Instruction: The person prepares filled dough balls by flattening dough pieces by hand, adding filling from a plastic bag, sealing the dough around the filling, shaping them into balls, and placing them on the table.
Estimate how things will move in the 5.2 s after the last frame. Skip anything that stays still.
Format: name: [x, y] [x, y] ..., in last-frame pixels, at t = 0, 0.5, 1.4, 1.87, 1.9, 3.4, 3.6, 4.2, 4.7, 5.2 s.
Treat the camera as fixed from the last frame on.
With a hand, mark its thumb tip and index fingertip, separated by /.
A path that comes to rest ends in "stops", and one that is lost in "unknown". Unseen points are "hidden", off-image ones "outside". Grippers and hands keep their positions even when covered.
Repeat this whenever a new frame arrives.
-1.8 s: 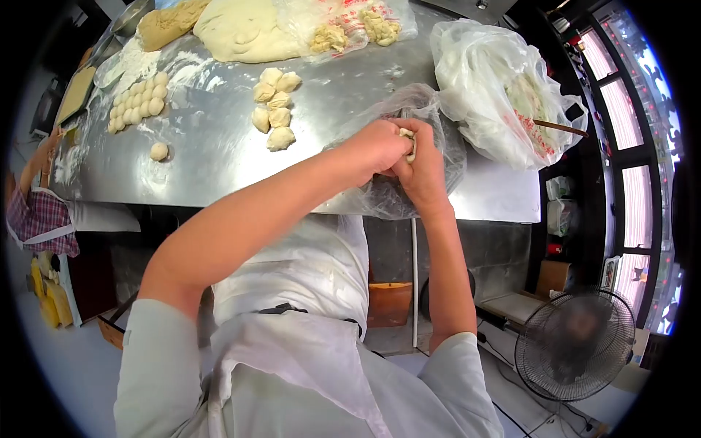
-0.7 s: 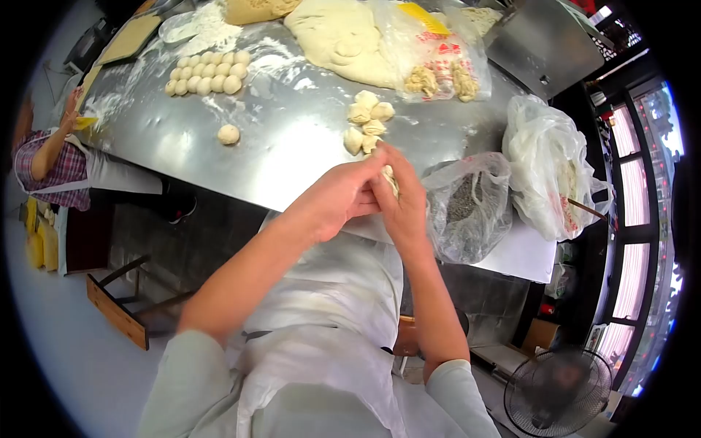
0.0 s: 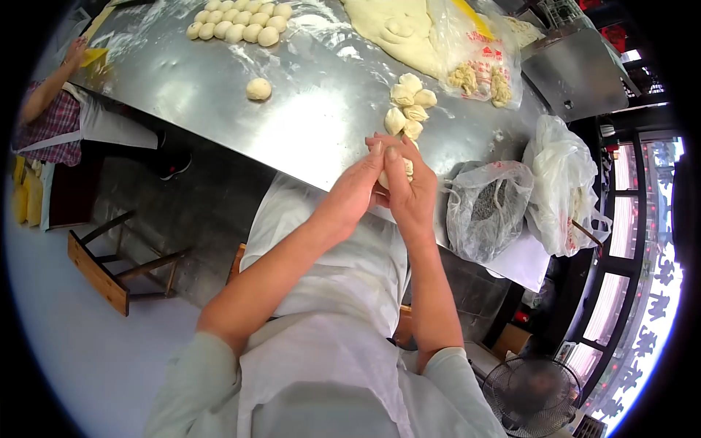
dough ball: [396, 172] [417, 183] [368, 175] [356, 180] [354, 182] [299, 106] [280, 91] stops
left hand: [379, 145]/[402, 159] [401, 167]/[419, 183] [341, 158]/[372, 180] [342, 156]/[369, 153] [343, 156]/[370, 152] [284, 208]/[297, 200] [283, 207]/[295, 200] [350, 197]/[319, 138] [381, 180]/[351, 128] [395, 180]/[395, 156]
right hand: [388, 151]/[376, 148] [413, 167]/[395, 159] [374, 154]/[359, 142] [353, 172]/[358, 144] [349, 177]/[357, 145] [288, 118]/[297, 93] [267, 104]/[278, 74] [404, 170]/[427, 152] [422, 158]/[436, 146] [432, 153]/[425, 144]

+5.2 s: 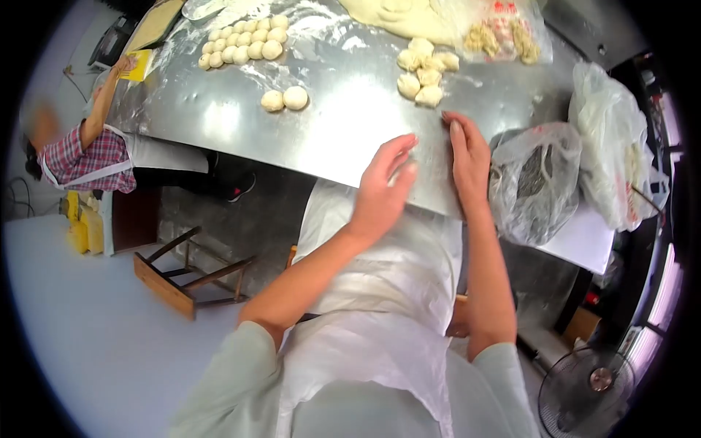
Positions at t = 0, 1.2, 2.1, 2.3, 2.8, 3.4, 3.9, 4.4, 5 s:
dough piece: [428, 96] [428, 96] [428, 96] [428, 96] [428, 96] [428, 96] [431, 99] [423, 156] [435, 135]
clear plastic bag of dark filling: [535, 182] [528, 178] [556, 183] [549, 187] [549, 180] [542, 180] stops
left hand: [414, 165]/[412, 139] [489, 157]/[471, 130] [612, 140]/[603, 129] [532, 157]/[522, 156] [511, 206]/[504, 201] [441, 171]/[441, 163] [401, 180]/[403, 175] [416, 155]/[432, 151] [416, 164]/[405, 135]
right hand: [456, 128]/[449, 120] [565, 210]/[579, 203] [594, 216]/[599, 215] [587, 223]/[593, 220] [537, 196]/[536, 182] [533, 184]/[538, 168] [425, 103]/[439, 91] [425, 168]/[434, 137] [444, 149]/[444, 124]

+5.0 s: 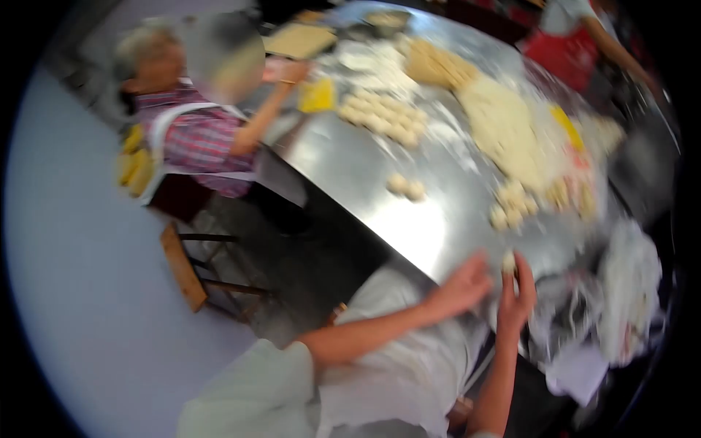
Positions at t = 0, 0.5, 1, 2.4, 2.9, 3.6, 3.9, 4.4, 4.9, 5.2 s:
dough piece: [509, 264] [502, 271] [500, 272] [551, 315] [550, 322] [562, 329] [561, 329] [562, 325] [563, 326] [569, 328]
left hand: [485, 279]/[484, 255] [452, 259]/[459, 253] [449, 262]/[456, 258] [558, 309]/[558, 305] [557, 313]/[557, 309] [564, 308]/[566, 317] [562, 307]/[567, 314] [563, 307]/[567, 312] [566, 320]/[569, 311] [569, 320]/[570, 318]
right hand: [510, 275]/[517, 258] [523, 239]/[545, 228] [519, 251]/[522, 248] [544, 344]/[562, 319] [545, 334]/[550, 320] [561, 328]/[571, 312] [566, 328]/[573, 315] [569, 333]/[575, 323] [568, 339]/[578, 326] [557, 338]/[582, 316]

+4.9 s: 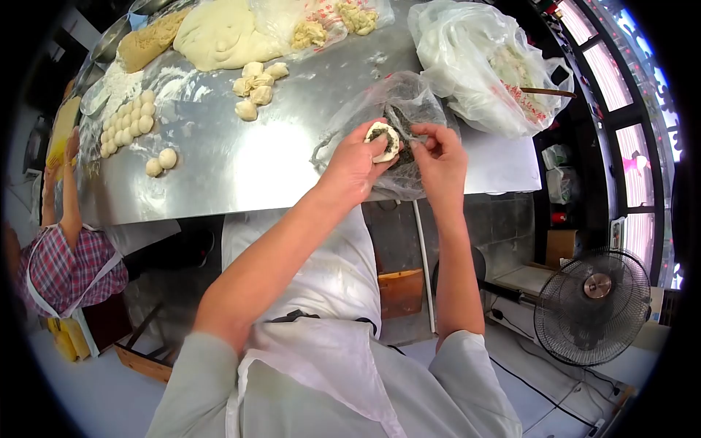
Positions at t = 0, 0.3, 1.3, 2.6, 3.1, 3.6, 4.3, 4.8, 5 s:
dough piece: [382, 142] [387, 139] [392, 138] [341, 155] [223, 166] [229, 172] [250, 186] [235, 192] [239, 191]
left hand: [386, 134]/[390, 122] [387, 132]/[395, 128] [396, 126]/[402, 136] [341, 133]/[350, 147] [218, 164]/[243, 152] [211, 169]/[244, 161] [237, 176]/[271, 186] [222, 186]/[257, 182] [226, 178]/[261, 174]
right hand: [418, 149]/[417, 127] [387, 160]/[405, 115] [376, 154]/[391, 119] [324, 152]/[333, 119] [215, 157]/[217, 134] [222, 154]/[225, 143] [250, 171]/[253, 140] [231, 177]/[240, 148] [227, 174]/[231, 179]

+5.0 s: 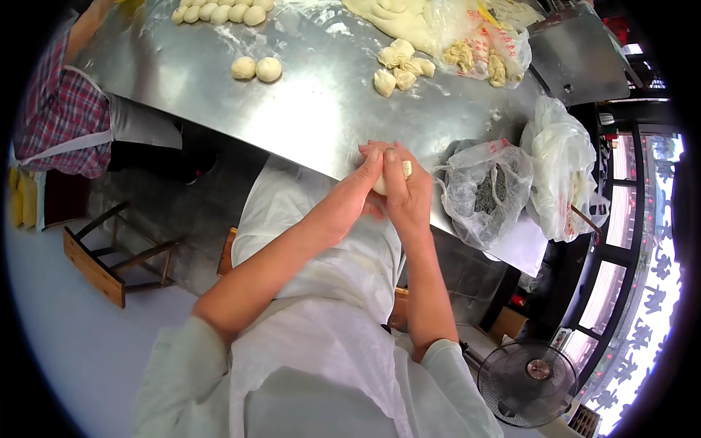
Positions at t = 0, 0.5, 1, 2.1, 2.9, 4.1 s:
dough piece: [391, 176] [380, 189] [379, 184] [341, 137] [292, 75] [292, 75]
dough piece: [384, 82] [384, 82] [384, 82] [384, 82] [383, 78] [344, 142]
left hand: [376, 151]/[401, 166] [382, 155]/[400, 174] [373, 148]/[399, 175] [281, 113]/[285, 103] [280, 115]/[285, 103] [351, 139]/[359, 122]
right hand: [387, 151]/[371, 151] [397, 179]/[392, 162] [413, 152]/[415, 136] [329, 149]/[342, 119] [364, 87]/[377, 64] [412, 146]/[412, 139]

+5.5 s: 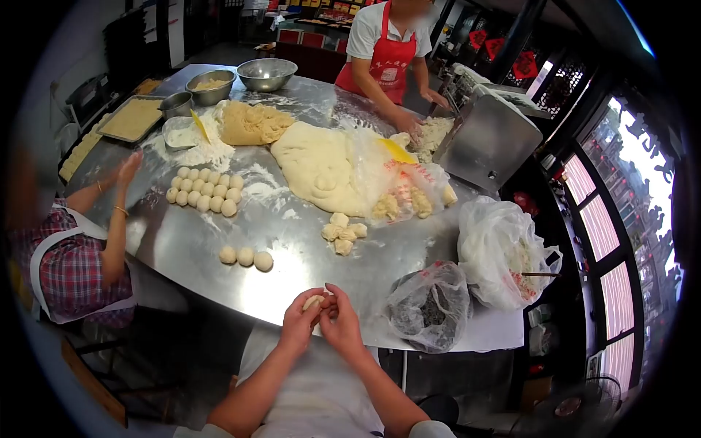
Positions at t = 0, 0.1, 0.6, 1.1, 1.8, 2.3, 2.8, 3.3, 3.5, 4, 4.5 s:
dough piece: [313, 303] [315, 306] [329, 304] [343, 301] [343, 302] [342, 303] [341, 304] [351, 329] [354, 328] [389, 338] [389, 336]
left hand: [318, 302]/[321, 291] [315, 300]/[320, 289] [312, 302]/[337, 306] [298, 296]/[302, 290] [304, 300]/[308, 295] [302, 303]/[306, 296] [302, 302]/[306, 295] [338, 308]/[355, 313] [345, 307]/[363, 312] [391, 334]/[398, 326] [392, 332]/[399, 324]
right hand: [322, 311]/[327, 288] [326, 310]/[333, 286] [322, 298]/[324, 291] [334, 307]/[344, 289] [335, 308]/[346, 293] [330, 273]/[354, 251] [347, 302]/[356, 290] [357, 324]/[359, 314] [432, 320]/[434, 310] [430, 309]/[425, 292] [426, 332]/[426, 304]

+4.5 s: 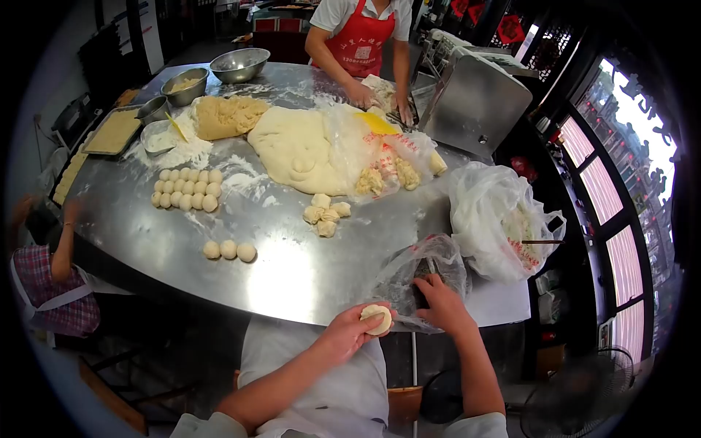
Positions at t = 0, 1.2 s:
dough piece: [376, 320] [410, 300]
left hand: [379, 314]/[388, 305] [405, 282]/[414, 287]
right hand: [420, 312]/[417, 281] [432, 280]/[430, 275]

